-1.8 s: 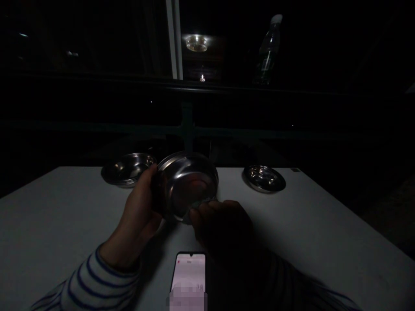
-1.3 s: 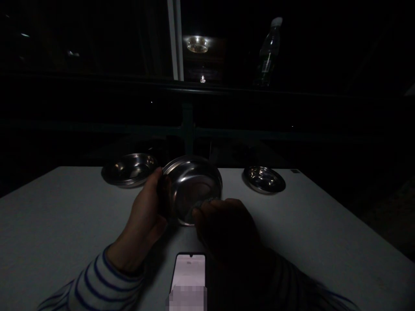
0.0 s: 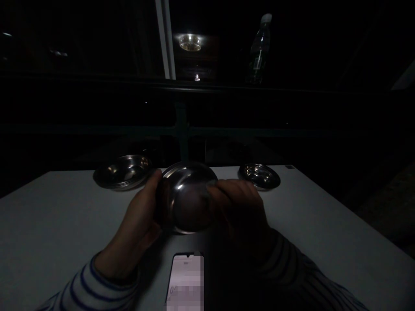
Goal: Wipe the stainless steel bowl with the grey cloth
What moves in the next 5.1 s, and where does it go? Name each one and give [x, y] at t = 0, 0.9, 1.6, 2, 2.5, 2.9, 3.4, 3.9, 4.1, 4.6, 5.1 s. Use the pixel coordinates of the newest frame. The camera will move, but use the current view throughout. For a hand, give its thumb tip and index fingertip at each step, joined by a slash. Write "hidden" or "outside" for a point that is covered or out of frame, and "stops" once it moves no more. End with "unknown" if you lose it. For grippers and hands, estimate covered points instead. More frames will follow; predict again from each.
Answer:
stainless steel bowl: [187, 197] [184, 191] [189, 200] [190, 202] [189, 198] [192, 201] [191, 206] [191, 207] [188, 202] [198, 202] [194, 195]
grey cloth: [211, 190] [205, 197] [203, 199] [199, 199] [201, 197] [197, 212] [196, 198] [196, 196] [203, 190] [196, 196] [197, 203]
left hand: [163, 174]/[170, 178] [162, 177]/[167, 174] [167, 179]/[177, 182] [170, 182]/[179, 186] [168, 182]/[176, 183] [171, 183]/[182, 189] [175, 189]/[185, 196] [172, 188]/[181, 191] [170, 183]/[178, 181] [175, 189]/[186, 189] [170, 187]/[180, 188]
right hand: [211, 201]/[207, 193] [197, 220]/[186, 204] [188, 230]/[181, 205] [184, 234]/[177, 208] [192, 226]/[184, 200] [174, 259]/[164, 225] [186, 228]/[176, 208] [196, 212]/[190, 190] [202, 208]/[198, 183] [183, 233]/[177, 202] [184, 238]/[168, 219]

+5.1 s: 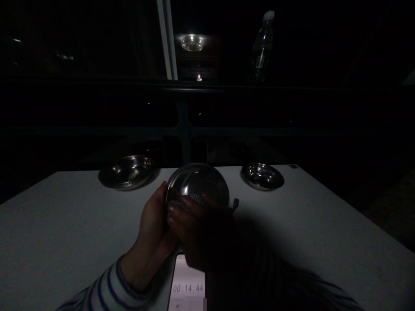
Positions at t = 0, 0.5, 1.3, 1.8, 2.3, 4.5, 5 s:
stainless steel bowl: [197, 195] [193, 186] [194, 199] [197, 199] [198, 212] [187, 194] [184, 187]
grey cloth: [200, 203] [215, 196] [210, 190] [192, 212] [214, 186] [200, 205] [213, 189]
left hand: [173, 187]/[182, 187] [163, 178]/[170, 171] [174, 183]/[182, 183] [166, 182]/[184, 197] [175, 185]/[192, 210] [168, 186]/[174, 182] [159, 182]/[169, 170]
right hand: [187, 238]/[171, 218] [207, 215]/[197, 208] [212, 205]/[207, 182] [184, 249]/[169, 232] [215, 195]/[205, 183] [191, 234]/[178, 222] [199, 210]/[213, 179]

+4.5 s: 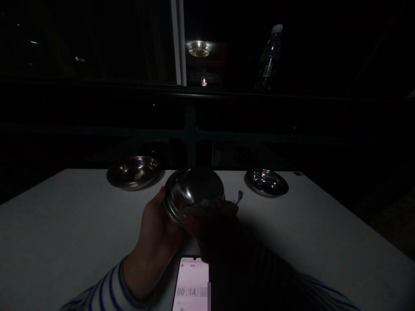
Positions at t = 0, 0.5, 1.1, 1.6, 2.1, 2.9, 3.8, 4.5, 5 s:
stainless steel bowl: [195, 197] [191, 190] [207, 206] [202, 215] [203, 211] [200, 205] [203, 216] [199, 205] [198, 218]
grey cloth: [206, 208] [220, 193] [224, 180] [213, 192] [207, 195] [220, 187] [212, 188] [198, 201] [196, 197]
left hand: [175, 188]/[182, 184] [168, 183]/[178, 172] [185, 185]/[193, 188] [183, 185]/[194, 211] [183, 185]/[192, 211] [180, 187]/[189, 190] [189, 195]/[196, 199] [183, 189]/[193, 196] [182, 187]/[193, 209]
right hand: [197, 236]/[184, 224] [205, 213]/[220, 183] [232, 202]/[220, 172] [195, 232]/[190, 204] [191, 234]/[184, 207] [216, 206]/[216, 175] [206, 209]/[205, 184] [191, 232]/[183, 215] [190, 226]/[184, 204]

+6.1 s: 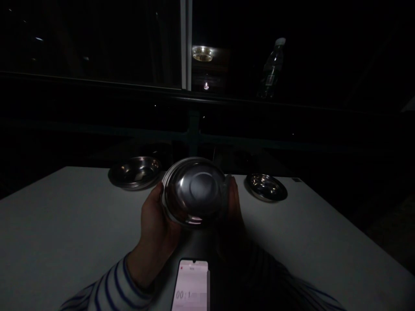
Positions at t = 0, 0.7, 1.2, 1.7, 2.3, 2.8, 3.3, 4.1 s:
stainless steel bowl: [195, 192] [206, 219] [200, 202] [203, 203] [199, 205] [208, 216] [204, 206] [204, 212]
grey cloth: [224, 194] [208, 192] [198, 213] [198, 203] [207, 196] [218, 188] [199, 209] [219, 188]
left hand: [169, 183]/[179, 175] [193, 190]/[198, 210] [181, 187]/[192, 188] [182, 188]/[191, 191] [179, 190]/[187, 191] [192, 195]/[200, 201] [187, 191]/[197, 197] [190, 186]/[197, 194]
right hand: [211, 211]/[225, 187] [203, 214]/[199, 195] [188, 248]/[175, 228] [192, 236]/[183, 210] [194, 229]/[196, 198] [226, 197]/[217, 179] [189, 247]/[176, 228] [225, 202]/[215, 179]

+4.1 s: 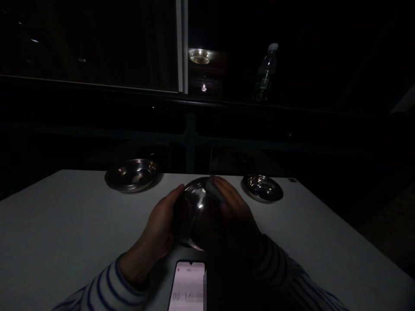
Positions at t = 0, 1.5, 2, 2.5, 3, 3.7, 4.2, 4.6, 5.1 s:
grey cloth: [215, 190] [246, 213] [249, 213] [245, 216] [237, 208] [229, 202] [235, 202] [238, 199] [225, 197]
left hand: [187, 188]/[194, 196] [213, 216]/[215, 223] [214, 229]/[210, 231] [222, 213]/[220, 212] [229, 190]/[227, 194] [212, 181]/[211, 189] [226, 201]/[224, 191] [223, 191]/[221, 184] [218, 185]/[216, 182]
right hand: [220, 203]/[210, 181] [256, 206]/[246, 197] [260, 206]/[249, 198] [255, 205]/[245, 199] [244, 195]/[239, 186] [244, 184]/[235, 178] [243, 185]/[235, 179] [253, 178]/[247, 172] [241, 192]/[236, 180]

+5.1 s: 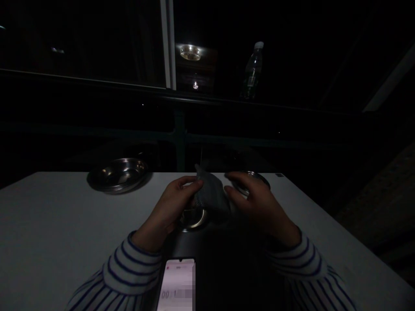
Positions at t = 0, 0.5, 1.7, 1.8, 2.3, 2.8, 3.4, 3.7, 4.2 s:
grey cloth: [213, 194] [210, 186] [250, 199] [247, 203] [241, 200] [221, 198] [248, 189] [236, 187] [221, 192]
left hand: [206, 182]/[204, 179] [215, 186]/[212, 178] [223, 214]/[214, 177] [225, 221]/[222, 181] [228, 217]/[233, 206] [209, 185]/[204, 181] [237, 225]/[237, 206] [232, 216]/[234, 208] [222, 198]/[215, 197]
right hand: [228, 188]/[224, 177] [212, 201]/[203, 195] [274, 172]/[264, 168] [271, 173]/[260, 170] [251, 173]/[244, 168] [242, 189]/[241, 162] [256, 172]/[260, 155] [246, 175]/[251, 159] [234, 184]/[239, 169]

